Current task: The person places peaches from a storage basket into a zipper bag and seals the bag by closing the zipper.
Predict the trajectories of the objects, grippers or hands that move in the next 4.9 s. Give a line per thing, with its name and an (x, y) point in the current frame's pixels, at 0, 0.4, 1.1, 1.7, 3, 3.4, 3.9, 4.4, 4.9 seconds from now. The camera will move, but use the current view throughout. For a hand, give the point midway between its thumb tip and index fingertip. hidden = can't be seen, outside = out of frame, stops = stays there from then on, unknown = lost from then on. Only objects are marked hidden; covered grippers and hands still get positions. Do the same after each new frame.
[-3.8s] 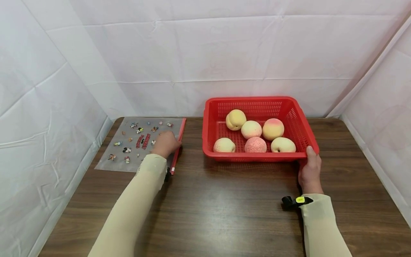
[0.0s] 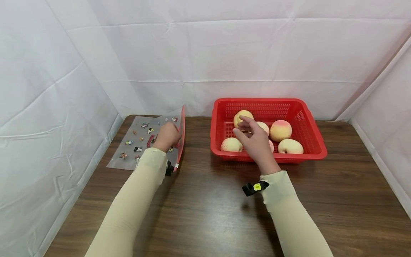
clear cartoon-print zipper bag with red zip: hidden (153, 142) (156, 143) (160, 144) (163, 141) (165, 141) (167, 140) (166, 140) (168, 136)

